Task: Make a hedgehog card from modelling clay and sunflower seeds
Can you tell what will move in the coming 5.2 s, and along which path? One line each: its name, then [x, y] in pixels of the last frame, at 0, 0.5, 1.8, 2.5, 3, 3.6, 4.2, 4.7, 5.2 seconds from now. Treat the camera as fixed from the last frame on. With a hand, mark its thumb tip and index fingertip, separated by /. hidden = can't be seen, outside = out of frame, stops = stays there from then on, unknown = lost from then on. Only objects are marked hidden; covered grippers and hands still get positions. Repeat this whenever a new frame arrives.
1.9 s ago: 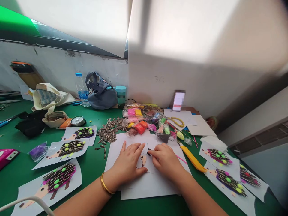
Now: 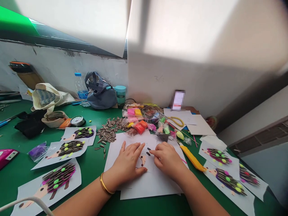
small white hedgehog card: [146, 157] [146, 157] [146, 150] stops
left hand: [144, 169]/[146, 145] [144, 169]/[146, 145] [139, 160]/[143, 143] stops
right hand: [156, 156]/[148, 154] [154, 158]/[146, 155] [159, 155]/[150, 153] [154, 157]/[146, 153] [155, 157]/[145, 151] [153, 160]/[145, 158] [155, 158]/[146, 154] [157, 154]/[147, 147] [158, 154]/[149, 151]

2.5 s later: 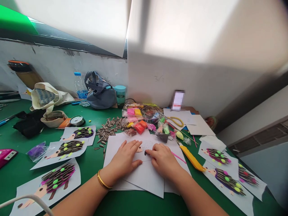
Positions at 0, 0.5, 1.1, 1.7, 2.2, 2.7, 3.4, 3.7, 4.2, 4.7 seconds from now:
right hand: [154, 157]/[146, 153] [155, 157]/[145, 151] [152, 160]/[144, 158] [155, 158]/[145, 154] [157, 154]/[146, 147] [157, 154]/[148, 151] [159, 153]/[150, 147] [154, 159]/[145, 158] [154, 157]/[145, 154] [155, 156]/[144, 151]

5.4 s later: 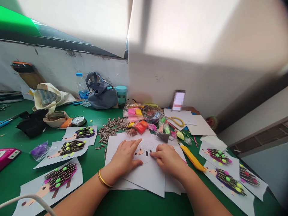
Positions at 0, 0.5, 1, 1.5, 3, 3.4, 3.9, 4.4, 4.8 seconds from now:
small white hedgehog card: [146, 149] [146, 152] [145, 153] [145, 153] [145, 156] stops
single sunflower seed: hidden hidden hidden hidden hidden hidden [145, 157] [155, 153] [151, 153]
left hand: [139, 162]/[141, 140] [141, 163]/[143, 141] [140, 152]/[140, 141] [116, 135]/[116, 133] [129, 140]/[133, 136] [138, 151]/[144, 146] [143, 157]/[143, 154] [142, 167]/[146, 145] [143, 166]/[147, 145]
right hand: [158, 157]/[149, 156] [161, 152]/[155, 150] [161, 150]/[155, 144] [159, 151]/[152, 148] [171, 108]/[175, 103] [148, 142]/[144, 137] [148, 159]/[144, 157] [157, 155]/[154, 153] [154, 155]/[152, 155]

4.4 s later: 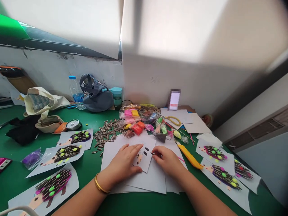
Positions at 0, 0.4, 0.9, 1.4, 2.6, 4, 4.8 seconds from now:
single sunflower seed: [153, 154] [149, 155] [148, 155] [148, 155] [150, 151] [154, 148] [149, 150]
left hand: [140, 169]/[144, 146] [141, 167]/[145, 147] [141, 168]/[145, 147] [141, 168]/[144, 147] [143, 168]/[145, 146] [135, 161]/[142, 143] [139, 169]/[142, 144]
right hand: [154, 156]/[151, 154] [152, 156]/[149, 157] [151, 157]/[149, 158] [153, 156]/[150, 157] [153, 152]/[151, 154] [158, 148]/[154, 148] [151, 149]/[149, 150]

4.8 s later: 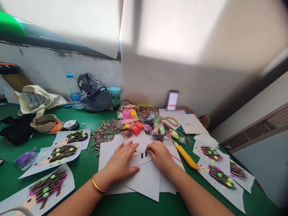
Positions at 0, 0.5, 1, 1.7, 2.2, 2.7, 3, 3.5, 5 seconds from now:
small white hedgehog card: [141, 151] [142, 152] [141, 152] [141, 151] [141, 151] [141, 151] [142, 151] [142, 151] [136, 164]
single sunflower seed: [147, 151] [147, 150] [146, 151] [143, 151] [143, 151] [143, 151] [149, 145] [154, 150] hidden
left hand: [136, 169]/[140, 145] [137, 165]/[139, 145] [137, 165]/[139, 144] [137, 164]/[140, 144] [138, 164]/[139, 144] [137, 164]/[139, 145] [137, 165]/[139, 142] [134, 163]/[137, 141] [131, 149]/[133, 143]
right hand: [149, 150]/[147, 150] [149, 149]/[147, 150] [149, 150]/[146, 151] [145, 151]/[142, 152] [145, 150]/[142, 152] [145, 151]/[142, 152] [153, 145]/[150, 145] [159, 150]/[157, 151] [135, 129]/[138, 128]

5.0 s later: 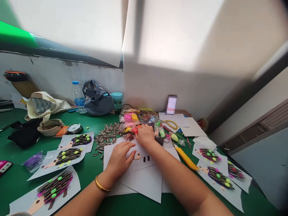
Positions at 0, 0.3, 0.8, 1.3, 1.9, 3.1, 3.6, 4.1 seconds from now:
bag of red clay: [136, 130] [139, 144] [143, 152] [143, 155] [142, 156] [142, 157] [142, 157] [145, 151]
left hand: [134, 151]/[136, 146] [129, 145]/[131, 143] [139, 153]/[141, 152] [140, 153]/[139, 156] [138, 154]/[142, 150] [138, 154]/[139, 156] [135, 150]/[136, 153] [136, 149]/[135, 151]
right hand: [137, 133]/[139, 131] [143, 146]/[140, 140] [148, 156]/[142, 146] [144, 158]/[141, 150] [142, 158]/[140, 152] [142, 159]/[139, 153] [142, 159]/[140, 154] [145, 155]/[143, 146]

